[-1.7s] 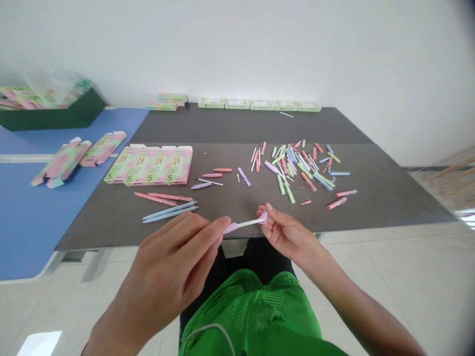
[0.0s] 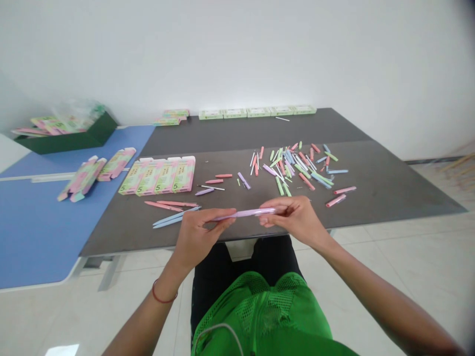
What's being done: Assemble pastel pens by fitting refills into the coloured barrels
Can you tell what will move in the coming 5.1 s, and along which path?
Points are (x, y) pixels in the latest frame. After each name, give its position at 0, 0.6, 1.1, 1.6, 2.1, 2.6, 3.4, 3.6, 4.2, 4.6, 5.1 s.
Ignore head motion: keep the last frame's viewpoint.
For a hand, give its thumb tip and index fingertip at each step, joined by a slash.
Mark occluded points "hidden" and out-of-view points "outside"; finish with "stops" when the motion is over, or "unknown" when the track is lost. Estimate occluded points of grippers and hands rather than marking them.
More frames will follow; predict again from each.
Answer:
purple pen front barrel with refill: (225, 217) (225, 217) (231, 219) (226, 217) (234, 222) (221, 218) (221, 217) (215, 205) (214, 205) (214, 202) (205, 199)
purple pen rear barrel: (255, 212) (251, 215) (251, 217) (251, 216) (257, 221) (253, 209) (241, 215) (236, 203) (234, 204) (232, 202) (224, 202)
pair of blue pens: (175, 218) (175, 218) (175, 218) (175, 218) (175, 218) (175, 218) (175, 218) (175, 218) (173, 220) (171, 220) (163, 220)
left hand: (235, 219)/(237, 212) (236, 221)/(232, 198) (227, 217)/(228, 222) (233, 222)/(230, 203) (234, 227)/(236, 222) (232, 221)/(230, 214) (221, 219)/(223, 212) (225, 241)/(232, 233) (175, 227)/(180, 215) (160, 220)/(170, 214) (165, 221)/(162, 199)
right hand: (260, 221)/(259, 211) (259, 207)/(260, 221) (261, 212)/(260, 224) (259, 212)/(259, 223) (258, 214)/(271, 230) (272, 193)/(256, 203) (250, 214)/(250, 211) (245, 201)/(245, 202) (244, 202)/(241, 202) (241, 203)/(235, 205) (235, 204)/(229, 207)

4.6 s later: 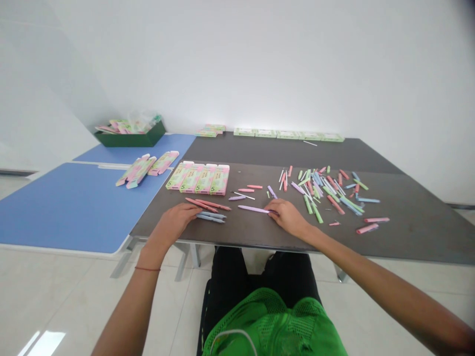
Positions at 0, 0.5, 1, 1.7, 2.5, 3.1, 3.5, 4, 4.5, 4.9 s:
purple pen front barrel with refill: (246, 208) (239, 203) (208, 200) stops
purple pen rear barrel: (261, 211) (254, 209) (222, 204) stops
left hand: (197, 215)/(204, 212) (201, 217)/(201, 197) (201, 216)/(202, 205) (245, 243)/(254, 238) (271, 240)/(278, 234) stops
right hand: (270, 213)/(263, 214) (264, 213)/(258, 215) (230, 207)/(227, 210) (273, 219)/(269, 218) (313, 241)/(319, 254) stops

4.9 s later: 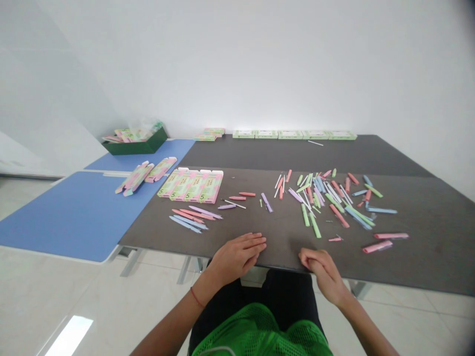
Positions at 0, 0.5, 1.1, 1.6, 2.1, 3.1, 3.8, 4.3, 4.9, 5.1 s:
purple pen rear barrel: (266, 202) (266, 202) (266, 202) (265, 199) (267, 195) (280, 218) (283, 221) stops
purple pen front barrel: (226, 207) (226, 207) (226, 207) (226, 207) (226, 207) (243, 225) (250, 236) (254, 233) stops
left hand: (258, 256)/(269, 249) (256, 253)/(268, 246) (253, 252)/(267, 246) (258, 254)/(271, 247) (260, 255)/(271, 250) (239, 225)/(239, 224) (244, 237)/(249, 232) (246, 231)/(247, 233) (259, 249)/(247, 264) (260, 252)/(245, 264)
right hand: (305, 258)/(312, 273) (304, 258)/(311, 271) (300, 252)/(304, 266) (263, 198)/(267, 196) (267, 195)/(270, 194) (278, 218)/(277, 217) (296, 231)/(291, 226) (302, 255)/(310, 265) (306, 257)/(314, 266) (306, 257)/(314, 265)

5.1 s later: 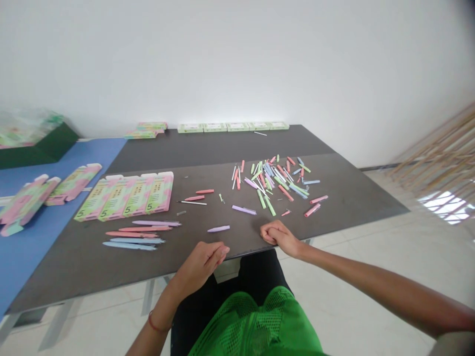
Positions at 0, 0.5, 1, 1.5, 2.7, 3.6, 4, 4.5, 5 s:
white pen refill: (194, 203) (194, 203) (194, 203) (194, 203) (221, 192) (267, 201) (270, 203) (268, 217) (262, 226)
left hand: (227, 248)/(215, 265) (229, 250)/(217, 268) (229, 251)/(218, 270) (229, 251)/(218, 271) (180, 214)/(182, 213) (227, 206)/(222, 197) (228, 204)/(230, 206) (243, 234)/(243, 232) (238, 236)/(237, 237)
right hand: (267, 236)/(274, 242) (266, 235)/(273, 243) (262, 234)/(269, 242) (257, 234)/(266, 240) (229, 196)/(228, 197) (276, 206)/(271, 206) (278, 208)/(272, 208) (279, 219)/(270, 220) (267, 227)/(267, 229)

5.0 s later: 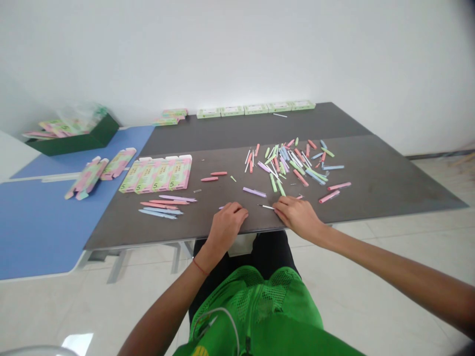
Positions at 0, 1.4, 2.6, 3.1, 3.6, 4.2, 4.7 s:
white pen refill: (271, 208) (252, 183) stops
left hand: (247, 215)/(247, 216) (215, 209)/(210, 226) stops
right hand: (276, 209)/(276, 212) (271, 215)/(278, 224) (229, 168)/(237, 171) (240, 178)/(241, 174) unknown

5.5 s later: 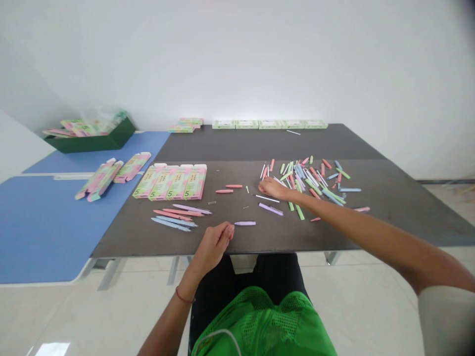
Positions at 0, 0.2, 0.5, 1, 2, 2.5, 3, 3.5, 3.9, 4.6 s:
white pen refill: (268, 199) (268, 199) (268, 199) (260, 199) (293, 224) (292, 224) (288, 230) (286, 232) (278, 234) (291, 224)
small metal spring: (246, 208) (246, 208) (246, 208) (246, 207) (271, 223) (273, 224) (275, 228) (273, 230) (276, 227) (281, 223)
left hand: (234, 226)/(228, 243) (233, 226)/(228, 242) (237, 218)/(234, 233) (242, 207)/(242, 207) (260, 229)/(265, 230) (262, 230)/(266, 231) (269, 231)/(272, 231) (269, 232)/(269, 225) (266, 234)/(264, 216) (248, 225)/(250, 222)
right hand: (261, 186)/(265, 194) (261, 186)/(265, 194) (259, 186)/(261, 193) (261, 198)/(260, 198) (297, 226)/(286, 227) (297, 228)/(285, 229) (288, 230)/(278, 232) (282, 233)/(271, 229) (284, 236)/(270, 234) (292, 227)/(281, 226)

